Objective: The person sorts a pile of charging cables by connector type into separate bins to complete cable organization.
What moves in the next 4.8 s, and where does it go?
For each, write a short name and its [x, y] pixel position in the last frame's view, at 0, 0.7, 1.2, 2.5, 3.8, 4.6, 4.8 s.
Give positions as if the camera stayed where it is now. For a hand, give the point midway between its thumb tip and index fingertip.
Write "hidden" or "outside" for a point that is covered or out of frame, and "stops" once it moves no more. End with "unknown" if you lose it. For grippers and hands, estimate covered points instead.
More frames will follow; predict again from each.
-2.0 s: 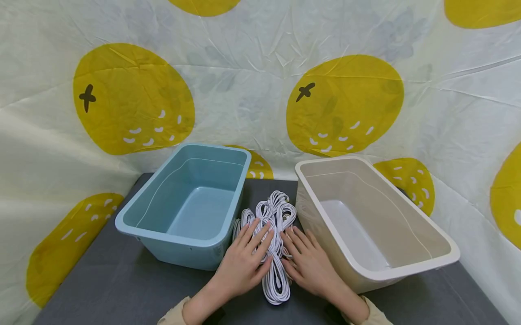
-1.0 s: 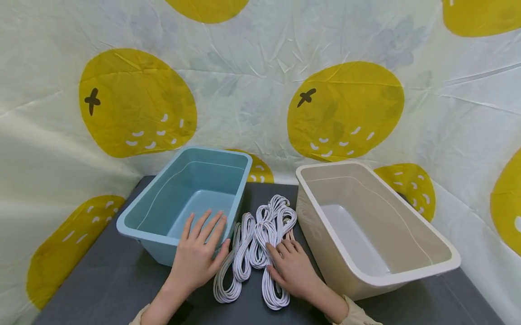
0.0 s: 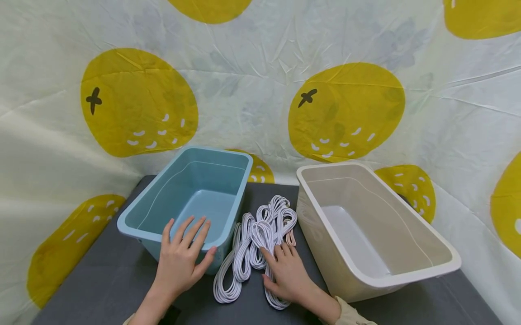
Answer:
white coiled cable bundle: [271, 262] [271, 253] [272, 252] [271, 253] [270, 244] [285, 225] [299, 222]
right hand: [267, 263] [274, 263] [272, 263] [281, 261] [281, 251] [298, 231] [313, 230]

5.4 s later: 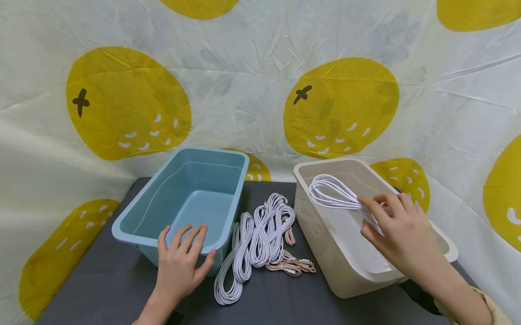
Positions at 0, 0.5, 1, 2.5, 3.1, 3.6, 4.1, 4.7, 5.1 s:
white coiled cable bundle: [355, 202] [370, 182] [362, 174] [349, 240] stops
right hand: [369, 210] [382, 188] [373, 181] [373, 178] [388, 192] [367, 222] [323, 248] [274, 259] [260, 263]

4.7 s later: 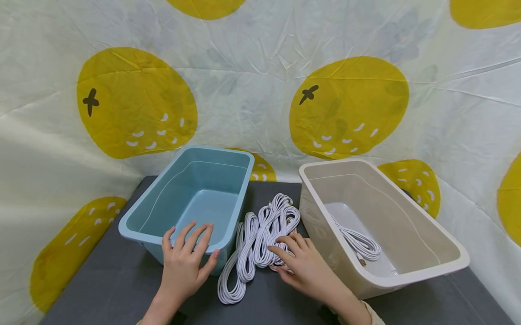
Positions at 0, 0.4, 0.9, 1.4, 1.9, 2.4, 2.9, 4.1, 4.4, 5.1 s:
white coiled cable bundle: [265, 235] [265, 235] [265, 235] [265, 236] [268, 243] [271, 245] [274, 245] [295, 239] [323, 240] [378, 256]
right hand: [278, 259] [264, 264] [265, 258] [262, 257] [262, 259] [260, 276] [260, 272] [270, 267] [289, 260] [344, 270]

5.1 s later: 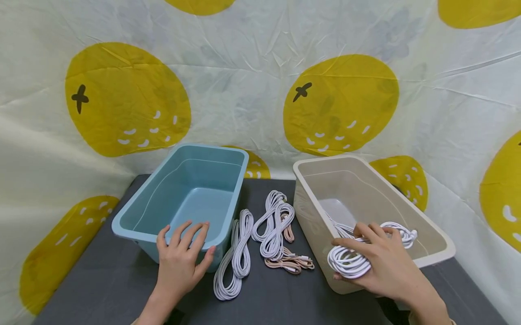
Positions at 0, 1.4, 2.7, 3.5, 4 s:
white coiled cable bundle: [371, 248] [378, 197] [347, 229] stops
right hand: [338, 263] [360, 217] [366, 213] [367, 235] [337, 249]

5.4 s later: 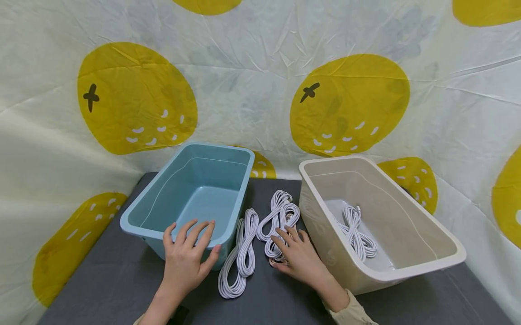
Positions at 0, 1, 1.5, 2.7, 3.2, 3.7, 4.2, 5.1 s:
white coiled cable bundle: [282, 228] [282, 228] [282, 231] [281, 234] [281, 242] stops
right hand: [277, 252] [275, 248] [283, 237] [283, 245] [274, 256] [279, 251] stops

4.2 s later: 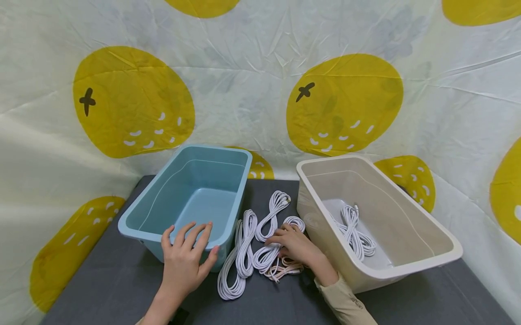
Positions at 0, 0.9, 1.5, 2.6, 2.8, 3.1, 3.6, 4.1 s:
white coiled cable bundle: [279, 243] [280, 241] [291, 239] [321, 234] [341, 235] [369, 234] [404, 212] [396, 187]
right hand: [276, 251] [275, 250] [284, 244] [312, 237] [332, 237] [356, 229] [388, 213] [381, 189]

